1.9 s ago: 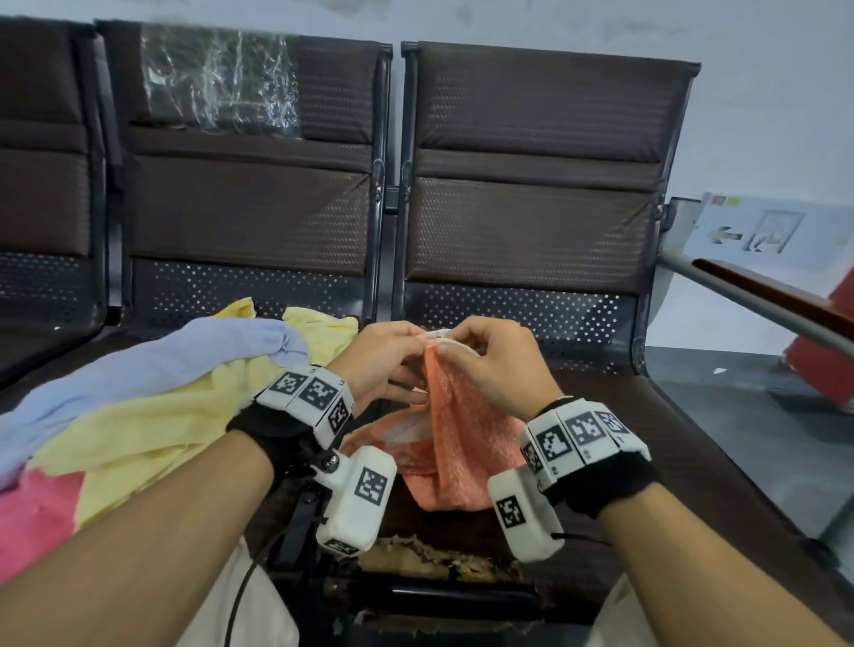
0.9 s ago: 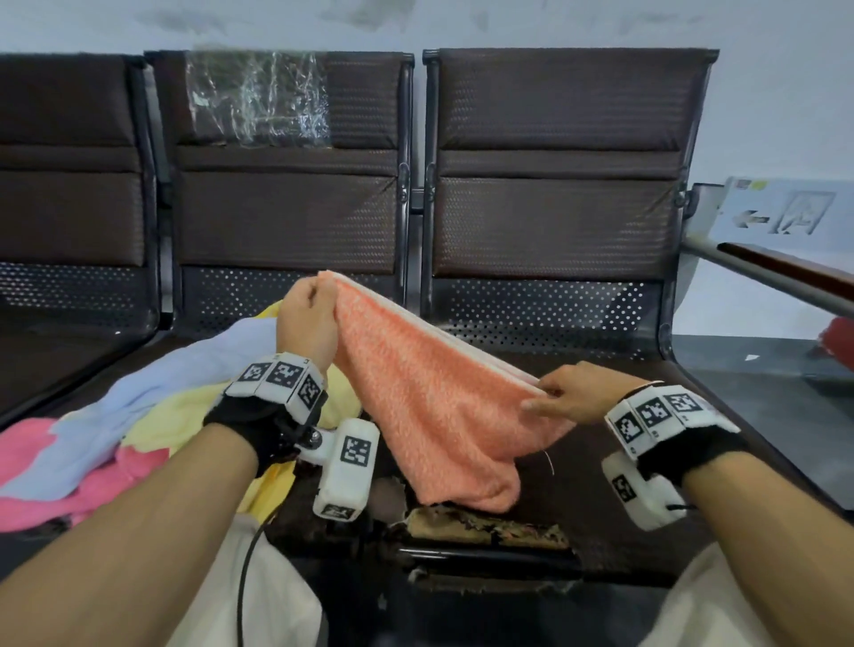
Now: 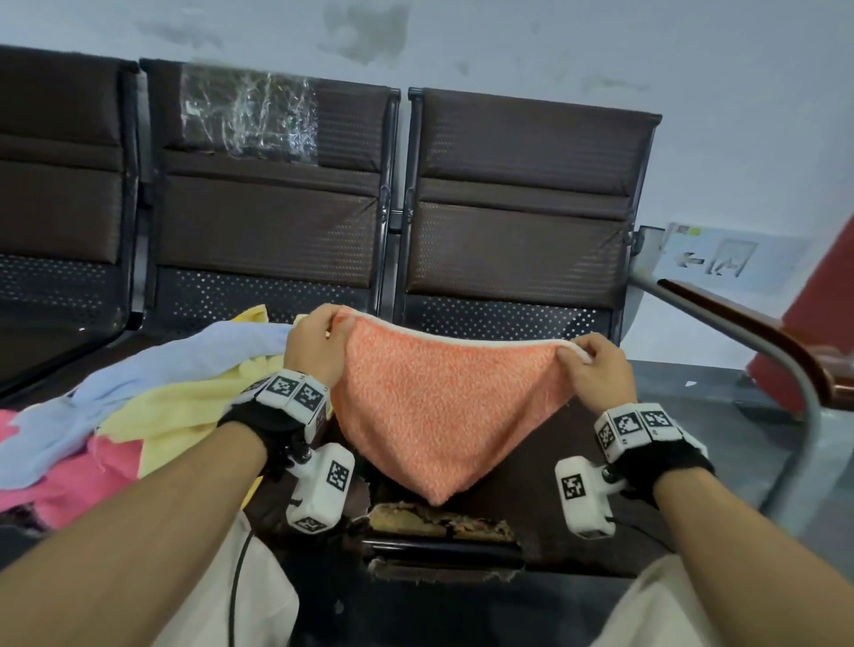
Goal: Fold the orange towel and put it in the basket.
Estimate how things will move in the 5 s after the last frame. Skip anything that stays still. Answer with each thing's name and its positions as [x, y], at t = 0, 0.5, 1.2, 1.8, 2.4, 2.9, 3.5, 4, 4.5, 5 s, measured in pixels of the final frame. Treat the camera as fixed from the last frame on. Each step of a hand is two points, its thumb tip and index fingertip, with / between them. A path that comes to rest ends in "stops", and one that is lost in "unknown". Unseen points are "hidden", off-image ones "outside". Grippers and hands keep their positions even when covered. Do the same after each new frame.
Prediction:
orange towel: [447, 400] [466, 322] [457, 413] [446, 414] [439, 424] [427, 426] [448, 422] [475, 368] [480, 346] [478, 364]
left hand: [343, 313]/[350, 314] [318, 170]/[323, 172] [406, 304]/[414, 302] [422, 313]/[433, 313] [436, 342]/[449, 334] [384, 342]/[403, 345] [407, 322]/[418, 340] [443, 285]/[444, 264] [425, 210]/[418, 219] [437, 309]/[449, 310]
right hand: [562, 348]/[566, 353] [630, 204]/[630, 206] [517, 318]/[504, 316] [456, 325]/[468, 340] [439, 340]/[449, 349] [465, 378]/[462, 386] [499, 368]/[501, 370] [533, 224]/[535, 238] [545, 190]/[545, 207] [562, 329]/[562, 340]

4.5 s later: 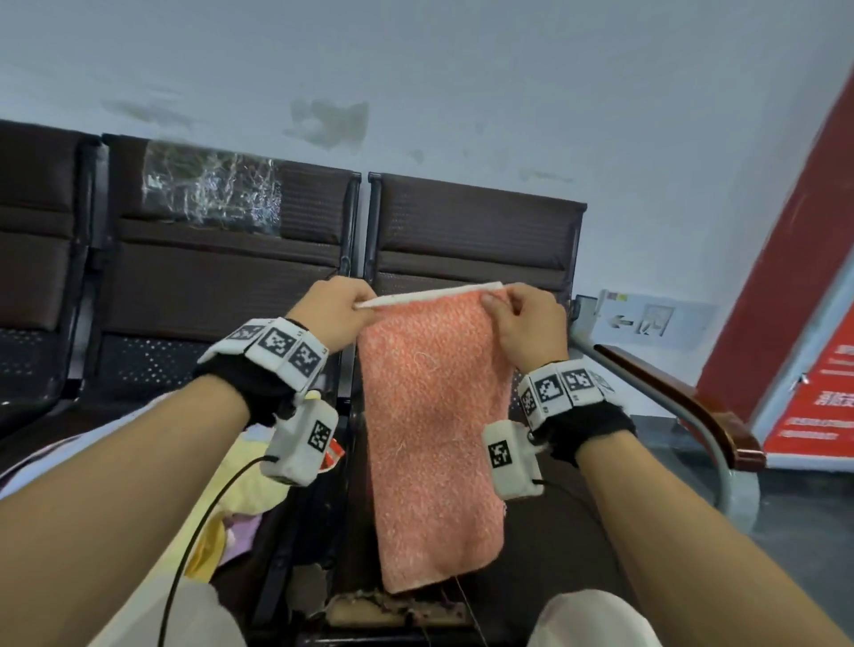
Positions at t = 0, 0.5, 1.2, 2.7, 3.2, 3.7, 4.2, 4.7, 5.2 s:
orange towel: [435, 434] [433, 453] [446, 614] [474, 536] [463, 471] [444, 442] [440, 557] [425, 536] [420, 536]
left hand: [384, 309]/[377, 316] [394, 403]/[406, 404] [420, 563]/[426, 557] [425, 469]/[429, 482] [419, 461]/[422, 453] [391, 447]/[403, 441] [394, 559]/[401, 555] [378, 504]/[372, 510] [398, 522]/[393, 486]
right hand: [488, 292]/[489, 306] [507, 417]/[507, 427] [483, 623]/[482, 603] [540, 487]/[525, 479] [515, 393]/[504, 392] [499, 432]/[487, 420] [493, 524]/[484, 529] [464, 496]/[475, 485] [467, 595]/[445, 547]

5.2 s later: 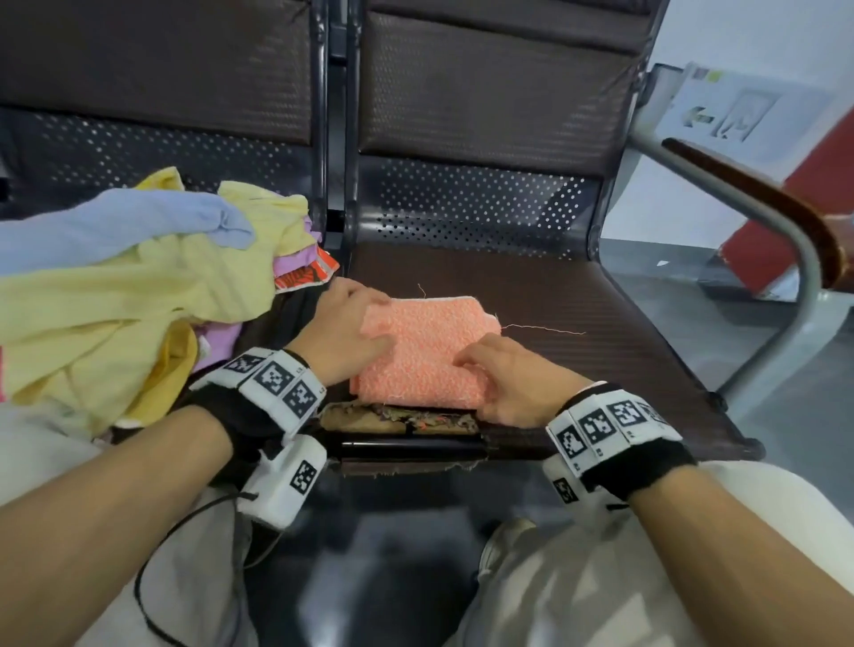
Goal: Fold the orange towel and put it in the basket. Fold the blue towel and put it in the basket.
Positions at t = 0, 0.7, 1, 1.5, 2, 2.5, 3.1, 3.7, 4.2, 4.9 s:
orange towel: [424, 351] [435, 352] [430, 330] [429, 338] [430, 348] hidden outside outside outside outside
left hand: [398, 335]/[393, 296] [369, 340]/[372, 344] [368, 310]/[373, 303] [384, 327]/[385, 323] [446, 360]/[427, 234] [561, 247]/[545, 187] outside [692, 622]/[666, 608] [710, 625]/[701, 637] [414, 274]/[417, 279]
right hand: [476, 408]/[453, 363] [486, 395]/[477, 351] [466, 317]/[475, 328] [473, 317]/[509, 342] [464, 299]/[466, 286] [715, 151]/[716, 47] outside [733, 640]/[733, 636] outside [471, 259]/[469, 257]

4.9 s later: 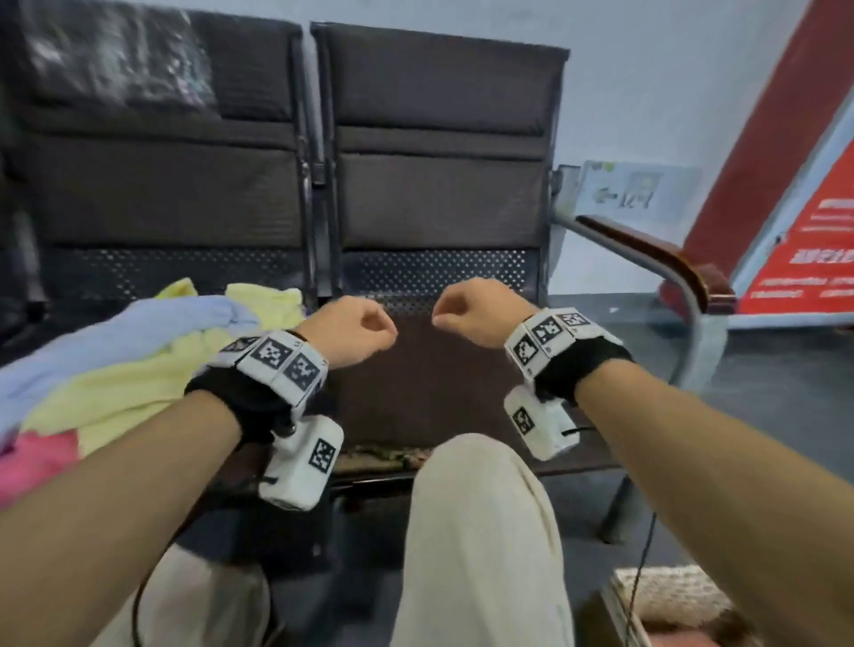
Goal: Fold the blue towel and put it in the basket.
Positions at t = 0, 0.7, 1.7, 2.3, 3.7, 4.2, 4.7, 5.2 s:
light blue towel: [113, 340] [92, 357] [119, 361] [362, 363] [349, 364] [354, 362] [347, 374] [351, 373]
left hand: [393, 335]/[396, 338] [135, 362]/[111, 347] [258, 314]/[252, 313] [337, 289]/[331, 313] [335, 293]/[330, 307] [312, 309]/[325, 320] [329, 309]/[315, 328] [337, 284]/[344, 287]
right hand: [432, 320]/[431, 319] [210, 370]/[209, 370] [328, 290]/[329, 306] [409, 266]/[406, 274] [357, 309]/[371, 324] [414, 260]/[413, 261] [396, 311]/[384, 308] [358, 309]/[347, 311]

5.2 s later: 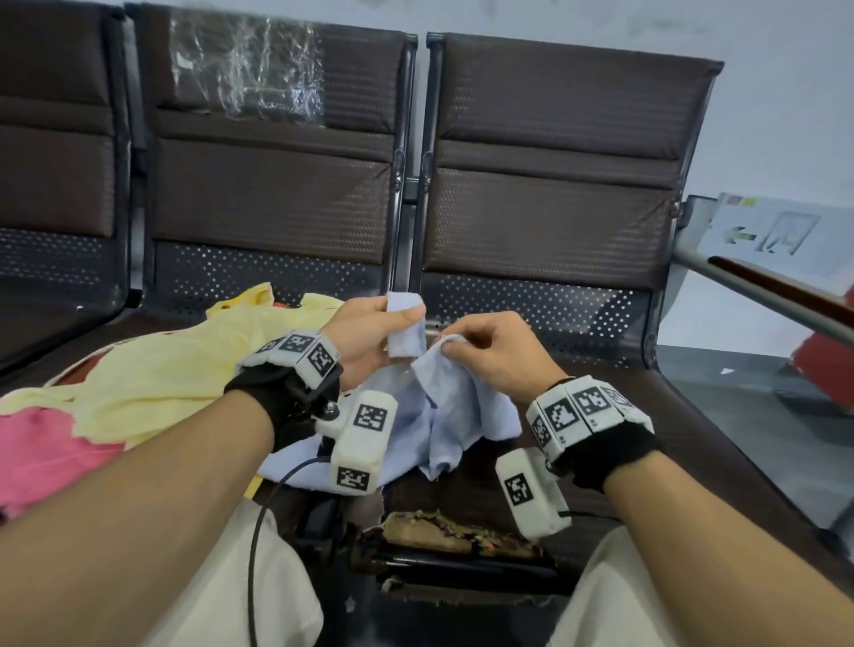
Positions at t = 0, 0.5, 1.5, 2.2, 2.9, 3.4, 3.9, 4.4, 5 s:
light blue towel: [420, 414] [438, 399] [390, 450] [432, 439] [493, 233] [477, 373] [455, 400] [458, 408] [448, 431]
left hand: [424, 311]/[431, 315] [446, 299]/[465, 321] [319, 319]/[322, 325] [317, 312]/[342, 312] [216, 6]/[257, 9] [368, 243]/[382, 252] [400, 287]/[405, 283] [422, 318]/[441, 322] [455, 335]/[461, 343]
right hand: [445, 344]/[432, 345] [448, 321]/[448, 330] [510, 491]/[523, 477] [564, 389]/[555, 395] [775, 27]/[797, 67] [610, 257]/[606, 255] [513, 305]/[502, 295] [468, 313]/[465, 319] [444, 356]/[472, 338]

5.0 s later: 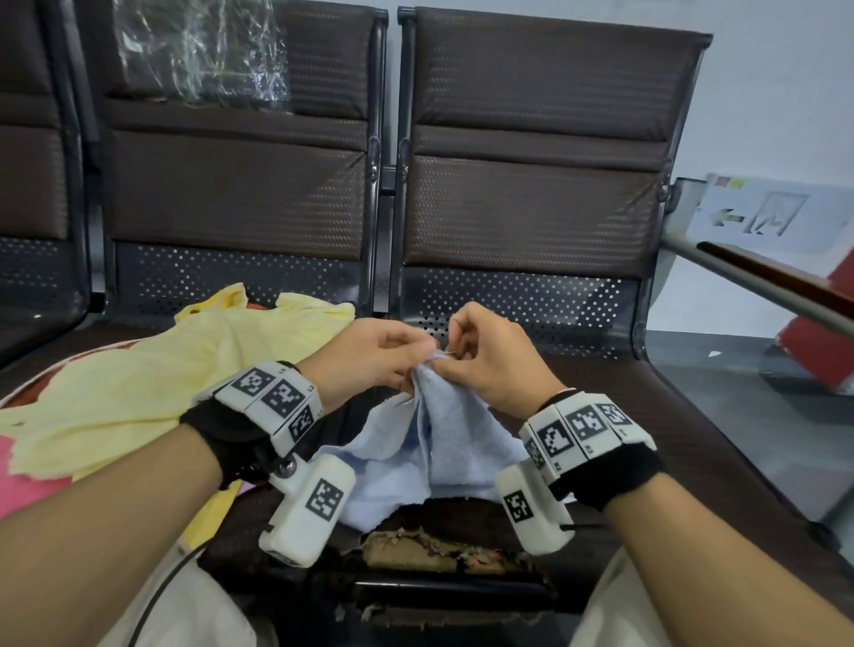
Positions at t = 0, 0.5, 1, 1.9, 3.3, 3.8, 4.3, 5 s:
light blue towel: [427, 447] [413, 441] [422, 449] [497, 363] [469, 239] [487, 519] [478, 440] [461, 456]
left hand: [432, 343]/[440, 350] [390, 339]/[408, 347] [379, 388]/[400, 367] [409, 215]/[391, 215] [392, 144]/[397, 155] [450, 497]/[448, 506] [429, 366]/[430, 370] [440, 426]/[442, 406]
right hand: [422, 365]/[451, 346] [440, 414]/[457, 409] [479, 391]/[475, 381] [571, 145]/[581, 181] [551, 221]/[551, 224] [563, 540]/[545, 535] [538, 406]/[529, 411] [520, 512]/[500, 457]

